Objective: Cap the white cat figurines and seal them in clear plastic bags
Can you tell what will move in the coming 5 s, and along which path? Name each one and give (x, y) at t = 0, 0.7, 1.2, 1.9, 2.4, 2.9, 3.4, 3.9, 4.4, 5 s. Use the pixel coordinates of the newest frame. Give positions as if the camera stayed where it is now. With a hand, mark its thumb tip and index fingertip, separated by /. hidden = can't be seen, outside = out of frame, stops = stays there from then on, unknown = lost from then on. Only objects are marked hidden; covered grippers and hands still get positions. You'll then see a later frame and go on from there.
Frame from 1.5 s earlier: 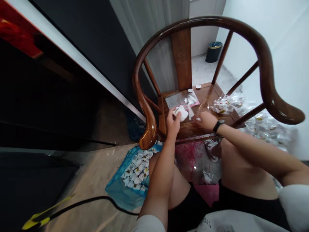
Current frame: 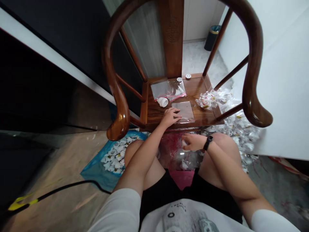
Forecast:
white cat figurine: (185, 143) (186, 120) (186, 119) (183, 115) stops
left hand: (180, 118)/(182, 117) (183, 115)/(184, 116) (184, 117)/(186, 117) (182, 117)/(185, 112) (184, 117)/(186, 107) (183, 116)/(186, 109) (184, 117)/(187, 109) (183, 117)/(186, 107) (182, 116)/(185, 109) (182, 116)/(187, 110)
right hand: (184, 147)/(184, 144) (185, 122)/(186, 116) (183, 124)/(189, 117) (182, 129)/(184, 128) (180, 133)/(180, 129) (181, 131)/(182, 121) (181, 128)/(182, 124) (179, 133)/(181, 123) (180, 134)/(176, 136) (181, 132)/(178, 134)

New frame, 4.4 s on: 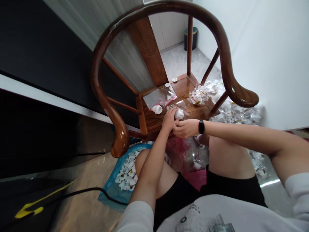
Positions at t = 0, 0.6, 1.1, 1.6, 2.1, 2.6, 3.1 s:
left hand: (178, 118)/(179, 110) (178, 117)/(181, 110) (179, 118)/(181, 111) (180, 118)/(180, 109) (179, 117)/(180, 110) (178, 120)/(176, 106) (172, 125)/(173, 110)
right hand: (179, 135)/(177, 137) (179, 133)/(178, 135) (181, 135)/(179, 130) (179, 131)/(178, 124) (178, 134)/(177, 129) (180, 130)/(179, 129) (177, 128)/(176, 127)

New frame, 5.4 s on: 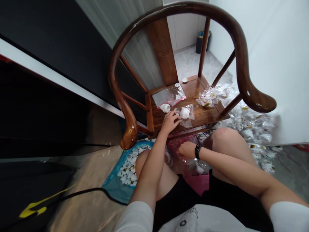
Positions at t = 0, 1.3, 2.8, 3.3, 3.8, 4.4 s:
white cat figurine: (185, 113) (171, 113) (182, 113) (181, 106) (182, 105) (185, 108)
small clear plastic bag: (186, 115) (171, 112) (183, 113) (181, 107) (183, 106) (184, 109)
left hand: (180, 121)/(181, 120) (160, 106)/(160, 108) (169, 109)/(169, 115) (172, 111)/(165, 114) (172, 112)/(165, 105) (177, 117)/(170, 105)

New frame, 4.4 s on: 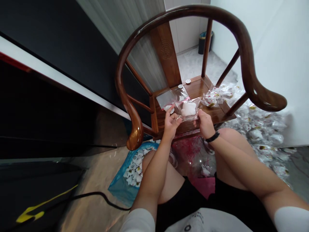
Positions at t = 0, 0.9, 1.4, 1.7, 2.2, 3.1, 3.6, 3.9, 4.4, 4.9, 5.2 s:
white cat figurine: (189, 109) (186, 110) (190, 112) (179, 117) (186, 115) (189, 117) (209, 104) (212, 101) hidden hidden hidden
small clear plastic bag: (188, 110) (186, 110) (190, 113) (178, 119) (186, 117) (191, 118) (208, 106) (212, 102) hidden hidden hidden
left hand: (181, 118)/(174, 106) (188, 124)/(178, 108) (185, 123)/(180, 112) (169, 113)/(180, 111) (173, 121)/(183, 109) (189, 126)/(184, 118) (190, 124)/(186, 113) (183, 121)/(181, 115) (183, 123)/(182, 120) (188, 127)/(188, 122) (188, 127)/(188, 123)
right hand: (200, 109)/(195, 120) (194, 113)/(189, 110) (194, 112)/(188, 110) (187, 124)/(182, 113) (187, 123)/(188, 112) (202, 111)/(196, 110) (205, 112)/(203, 111) (214, 109)/(209, 108) (187, 113)/(186, 109) (177, 104)/(177, 99) (178, 103)/(177, 98)

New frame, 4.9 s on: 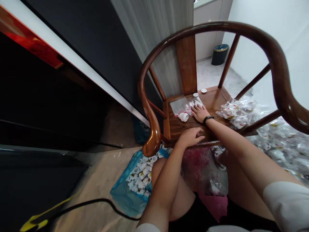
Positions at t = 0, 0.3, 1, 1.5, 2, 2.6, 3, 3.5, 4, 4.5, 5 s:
white cat figurine: (183, 117) (183, 117) (183, 117) (183, 117) (183, 116) (183, 116) (183, 115) (181, 125) (189, 130) (191, 131) (185, 129)
small clear plastic bag: hidden (193, 107) (203, 119) (201, 129) (201, 127) stops
round white cap: (196, 95) (196, 95) (196, 95) (196, 95) (196, 95) (202, 97) (203, 112) (198, 122) (192, 129) (192, 131) (186, 129)
left hand: (204, 138)/(204, 133) (205, 139)/(204, 134) (186, 124)/(189, 119) (199, 138)/(203, 131) (184, 128)/(188, 114) (183, 122)/(185, 113) (188, 118)/(179, 109) (192, 127)/(186, 119) (199, 137)/(195, 126) (203, 139)/(199, 119) (198, 134)/(190, 116)
right hand: (192, 113)/(191, 107) (193, 112)/(192, 107) (204, 123)/(201, 121) (204, 133)/(201, 131) (195, 100)/(193, 95) (200, 98)/(200, 97) (203, 114)/(204, 111) (200, 126)/(197, 122) (200, 135)/(194, 134) (199, 137)/(193, 136) (195, 141)/(186, 133)

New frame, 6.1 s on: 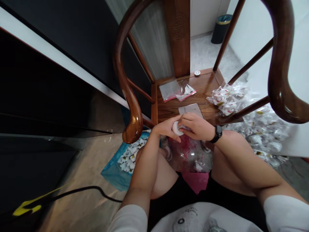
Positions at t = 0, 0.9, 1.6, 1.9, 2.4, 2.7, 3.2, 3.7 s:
white cat figurine: (177, 128) (205, 128) (198, 123) (198, 121) (192, 117) (192, 115) (192, 112) (192, 111)
small clear plastic bag: (190, 111) (192, 114) (196, 116) (196, 117) (195, 116) (194, 114) (195, 112) (195, 112)
left hand: (179, 145)/(187, 123) (190, 122)/(193, 120) (194, 117)/(196, 116) (195, 118)/(197, 118) (194, 121)/(195, 113) (192, 119)/(195, 109) (190, 117)/(194, 106) (191, 117)/(191, 101)
right hand: (179, 131)/(178, 128) (206, 131)/(204, 121) (199, 127)/(201, 121) (195, 125)/(199, 119) (191, 134)/(191, 132) (192, 133)/(191, 129) (189, 133)/(187, 129) (190, 132)/(188, 130)

